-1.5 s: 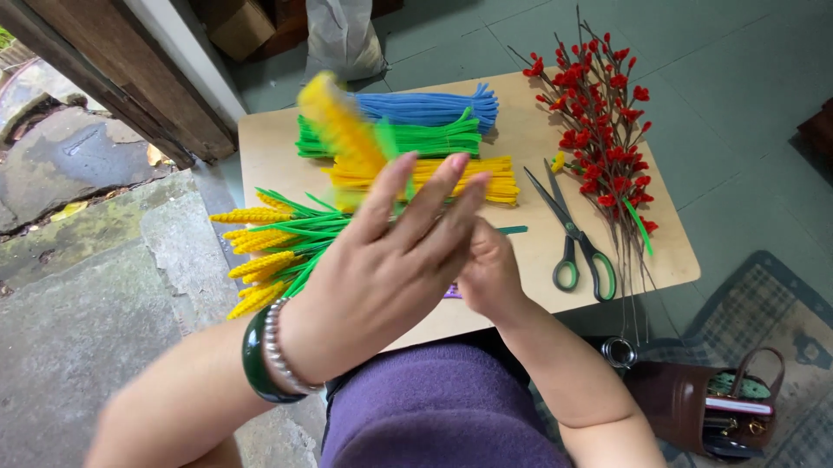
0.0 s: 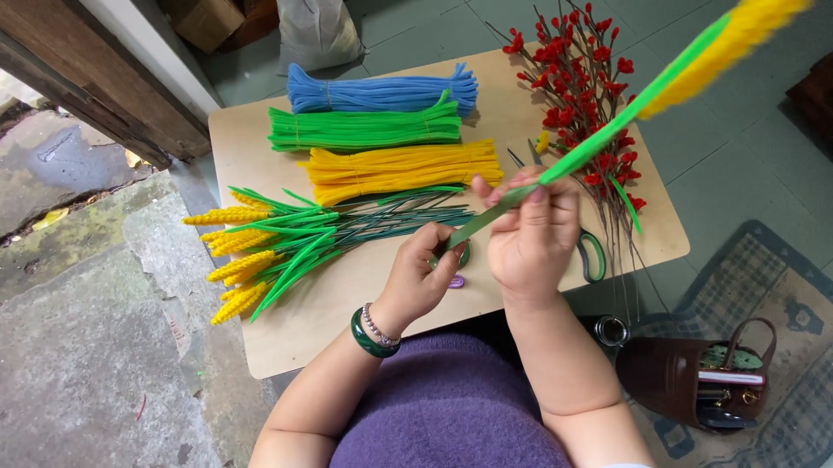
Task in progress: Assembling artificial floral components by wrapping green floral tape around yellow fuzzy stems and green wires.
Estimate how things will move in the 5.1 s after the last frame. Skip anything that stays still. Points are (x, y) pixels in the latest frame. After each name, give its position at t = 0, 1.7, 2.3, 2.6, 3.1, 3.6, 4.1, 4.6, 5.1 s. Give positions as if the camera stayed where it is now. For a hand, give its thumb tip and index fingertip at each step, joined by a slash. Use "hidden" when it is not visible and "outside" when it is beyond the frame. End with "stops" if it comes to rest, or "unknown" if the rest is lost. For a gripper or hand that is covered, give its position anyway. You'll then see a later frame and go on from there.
yellow pipe-cleaner wheat stalk with green leaves: (631, 114) hidden (578, 75) (405, 202) (396, 215) (391, 203) (406, 151) (381, 124) (494, 167)
roll of green floral tape: (454, 254) (421, 268) (420, 247) stops
left hand: (458, 246)/(461, 243) (432, 255)/(417, 222) (411, 251)/(420, 234) (489, 259)/(475, 231) (434, 250)/(446, 253) (447, 246)/(438, 237) (438, 227)/(444, 214) (413, 192)/(421, 195) (428, 218)/(430, 222)

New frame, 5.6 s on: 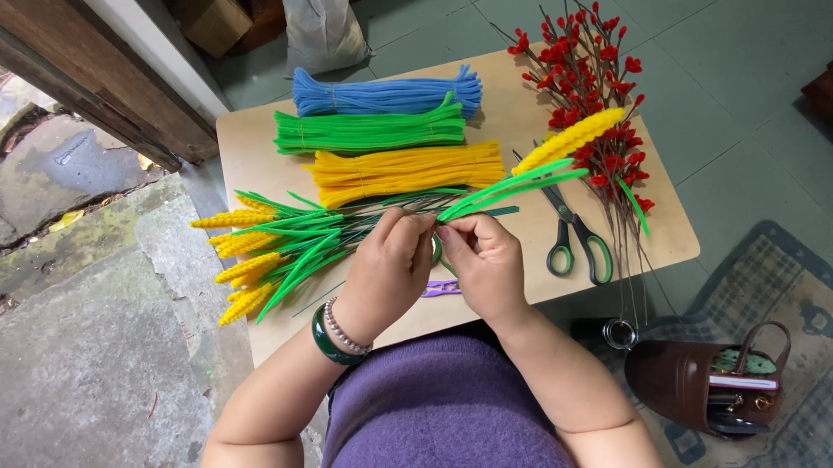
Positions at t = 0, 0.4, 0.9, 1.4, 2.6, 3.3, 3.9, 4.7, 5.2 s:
yellow pipe-cleaner wheat stalk with green leaves: (505, 182) (501, 180) (496, 179) (491, 185) (473, 175) (482, 186) (488, 191) (483, 187) (477, 180)
left hand: (427, 229)/(432, 223) (422, 234)/(433, 222) (425, 233)/(429, 227) (419, 237)/(435, 221) (403, 234)/(414, 219) (411, 229)/(424, 226) (416, 248)/(425, 229) (405, 235)/(419, 225) (417, 245)/(418, 231)
right hand: (443, 226)/(441, 230) (443, 232)/(437, 231) (439, 235)/(434, 231) (439, 236)/(432, 234) (426, 232)/(425, 227) (421, 232)/(419, 234) (429, 230)/(437, 250) (420, 230)/(417, 231) (426, 231)/(430, 239)

